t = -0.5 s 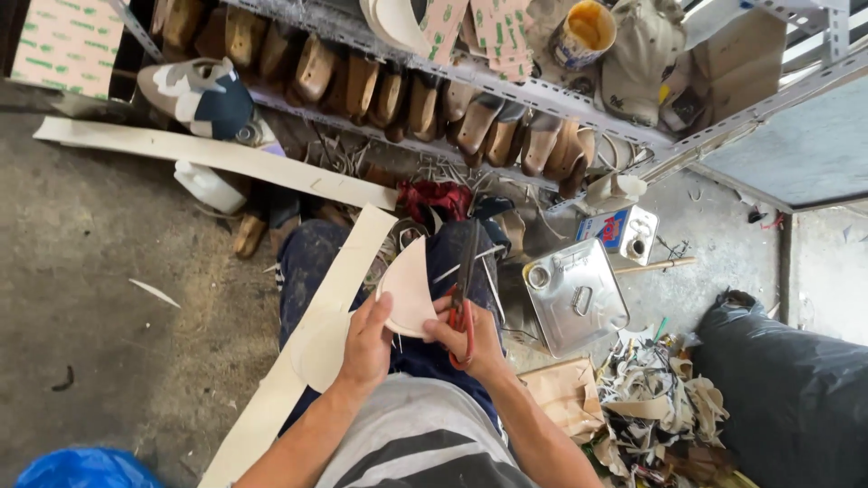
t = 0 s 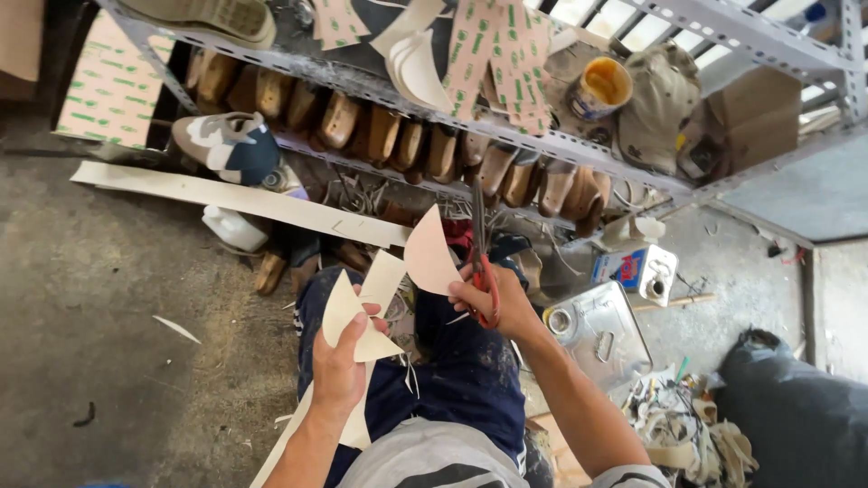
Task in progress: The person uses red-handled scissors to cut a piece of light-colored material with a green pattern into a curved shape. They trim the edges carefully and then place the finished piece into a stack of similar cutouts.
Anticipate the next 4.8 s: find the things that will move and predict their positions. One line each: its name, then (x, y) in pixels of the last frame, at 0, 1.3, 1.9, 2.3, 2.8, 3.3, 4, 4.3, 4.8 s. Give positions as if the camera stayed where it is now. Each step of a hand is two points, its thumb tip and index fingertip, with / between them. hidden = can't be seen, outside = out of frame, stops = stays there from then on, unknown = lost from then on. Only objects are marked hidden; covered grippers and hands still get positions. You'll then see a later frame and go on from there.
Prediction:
red-handled scissors: (481, 264) (537, 103) stops
small bunch of curved cream cutouts: (349, 319) (265, 396) (323, 407) (355, 399) (420, 358) (391, 372) (409, 60) hidden hidden
stack of curved cream cutouts: (418, 70) (418, 70) (418, 70) (418, 70) (418, 70) (418, 70) (418, 70) (408, 71) (357, 284)
left hand: (361, 315)/(357, 288) (257, 389)/(258, 384) (302, 406)/(298, 398) (330, 418)/(323, 382) (330, 406)/(322, 390) (337, 383)/(348, 367) (333, 248)/(335, 228) (325, 242)/(321, 222) (322, 249)/(382, 238)
right hand: (449, 286)/(457, 290) (523, 113)/(523, 112) (385, 344)/(386, 320) (359, 397)/(366, 352) (434, 339)/(440, 346) (392, 358)/(388, 328) (406, 66)/(429, 56) (401, 68)/(442, 40) (373, 303)/(368, 286)

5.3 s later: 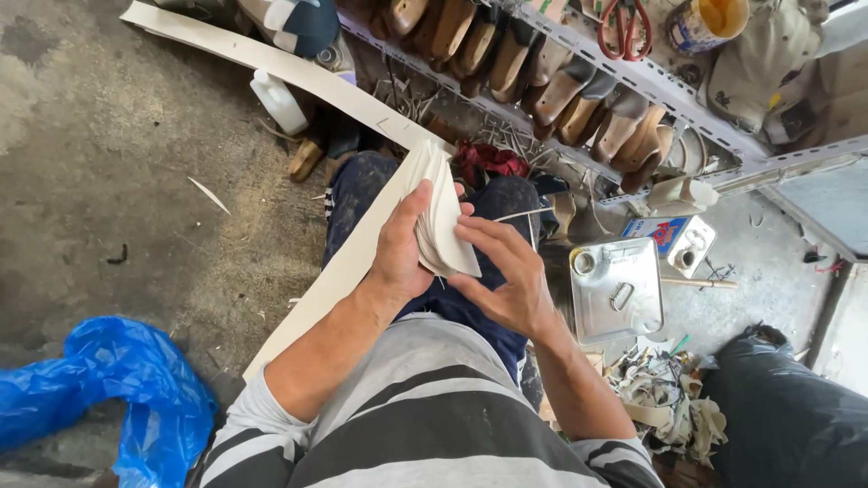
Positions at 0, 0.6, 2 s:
stack of curved cream cutouts: (441, 217) (431, 235) (393, 233)
left hand: (422, 180)/(457, 183) (434, 203)/(430, 190) (378, 201)/(417, 206)
right hand: (446, 278)/(457, 228) (453, 273)/(456, 246) (510, 157)/(509, 141)

